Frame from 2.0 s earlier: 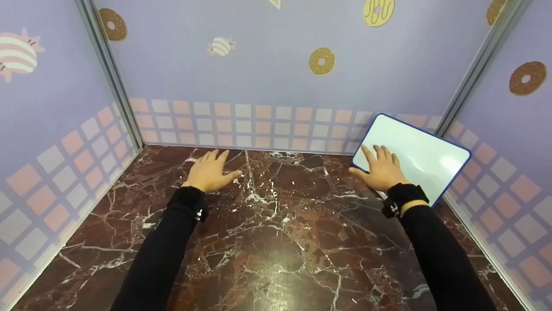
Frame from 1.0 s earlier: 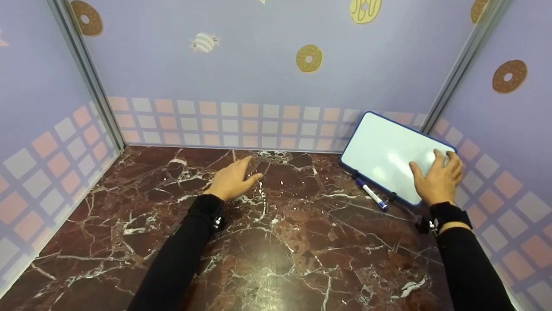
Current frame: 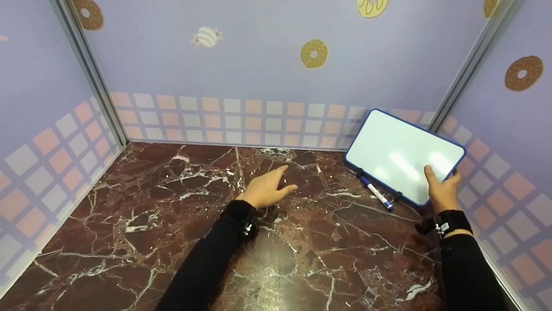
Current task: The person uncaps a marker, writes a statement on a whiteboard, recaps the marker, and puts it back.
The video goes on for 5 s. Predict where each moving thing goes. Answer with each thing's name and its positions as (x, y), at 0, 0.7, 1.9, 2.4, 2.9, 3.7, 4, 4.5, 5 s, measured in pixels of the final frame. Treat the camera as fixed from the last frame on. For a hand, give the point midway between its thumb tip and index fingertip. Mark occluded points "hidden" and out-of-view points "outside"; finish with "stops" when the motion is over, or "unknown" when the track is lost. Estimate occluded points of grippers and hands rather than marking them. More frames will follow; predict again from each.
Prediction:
blue-framed whiteboard: (404, 156) (404, 157) (401, 154) (382, 151) (359, 148) (316, 147) (304, 150) (292, 161) (293, 171)
left hand: (288, 172) (289, 173) (285, 174) (283, 172) (277, 168) (257, 160) (255, 161) (253, 171) (256, 184)
right hand: (441, 164) (421, 174) (413, 171) (396, 163) (375, 159) (337, 157) (326, 159) (316, 168) (318, 177)

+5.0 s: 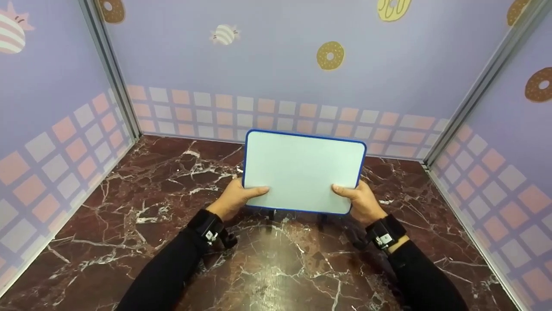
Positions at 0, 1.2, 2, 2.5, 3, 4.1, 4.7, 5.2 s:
blue-framed whiteboard: (304, 172) (300, 185) (300, 187) stops
left hand: (266, 182) (264, 195) (265, 200) (266, 202) (265, 199) (246, 178) (247, 186) (249, 184)
right hand: (329, 179) (325, 190) (326, 193) (327, 197) (328, 196) (368, 182) (373, 201) (370, 195)

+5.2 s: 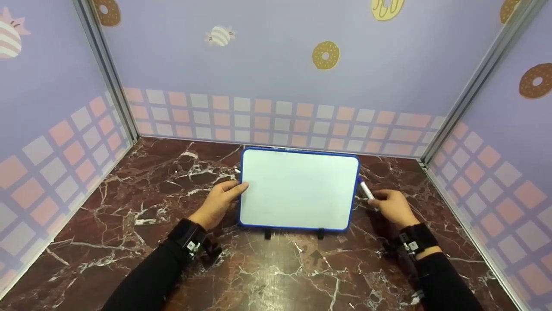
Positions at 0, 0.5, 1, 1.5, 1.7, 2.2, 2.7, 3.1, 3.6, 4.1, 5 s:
white and blue marker: (367, 192) (373, 173) (370, 166) (356, 165) (349, 163) (334, 168) (312, 176) (301, 183) (295, 191) (298, 192) (302, 197)
blue marker cap: (360, 179) (367, 153) (364, 144) (348, 143) (342, 142) (323, 146) (299, 156) (286, 165) (276, 175) (277, 181) (284, 196)
left hand: (247, 184) (243, 178) (237, 169) (229, 155) (224, 148) (232, 138) (261, 151) (270, 160) (281, 170) (285, 182) (290, 196)
right hand: (367, 194) (370, 173) (365, 169) (352, 168) (346, 169) (332, 173) (312, 182) (302, 189) (297, 195) (298, 192) (298, 197)

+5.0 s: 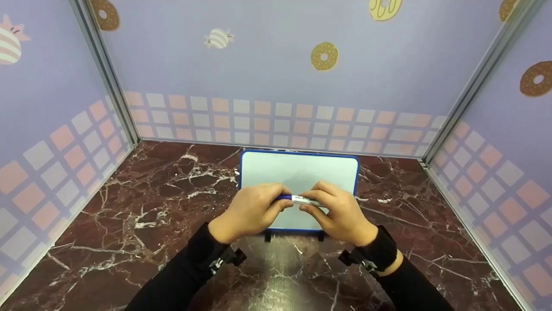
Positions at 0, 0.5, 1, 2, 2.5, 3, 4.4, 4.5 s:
white and blue marker: (300, 200) (302, 201) (342, 181) (334, 185) (328, 187) (318, 193) (306, 201) (306, 201)
blue marker cap: (282, 198) (283, 200) (245, 174) (231, 172) (202, 172) (198, 182) (196, 194) (196, 194)
left hand: (289, 198) (289, 201) (256, 176) (234, 166) (210, 170) (200, 183) (191, 152) (203, 149)
right hand: (297, 199) (299, 201) (333, 181) (329, 185) (322, 188) (312, 193) (300, 201) (300, 201)

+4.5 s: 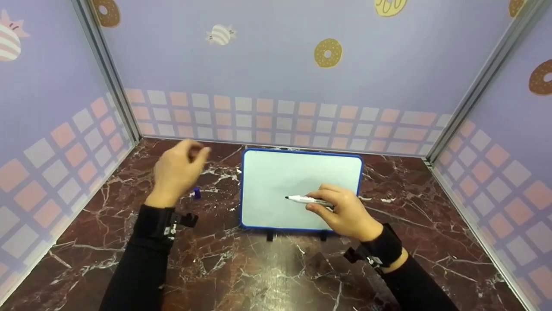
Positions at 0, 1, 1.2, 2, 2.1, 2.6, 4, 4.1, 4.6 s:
white and blue marker: (310, 200) (304, 205) (304, 206) (306, 197) (308, 195) (316, 199) (326, 201) stops
left hand: (205, 147) (290, 204) (290, 204) (285, 196) (285, 195) (291, 199) (265, 167) (251, 155) (244, 156)
right hand: (303, 200) (298, 205) (297, 206) (308, 195) (310, 192) (309, 194) stops

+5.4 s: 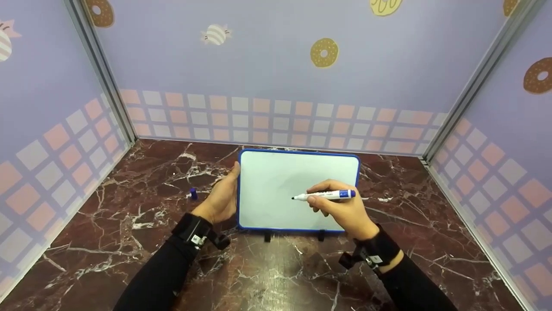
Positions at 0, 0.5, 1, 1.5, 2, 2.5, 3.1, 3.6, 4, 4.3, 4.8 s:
white and blue marker: (324, 195) (327, 192) (315, 195) (290, 193) (283, 187) (279, 189) (278, 188) (278, 188) (279, 190) (279, 192) (278, 195)
right hand: (306, 193) (309, 188) (300, 189) (276, 187) (268, 182) (265, 184) (264, 183) (264, 184) (264, 186) (264, 187) (263, 191)

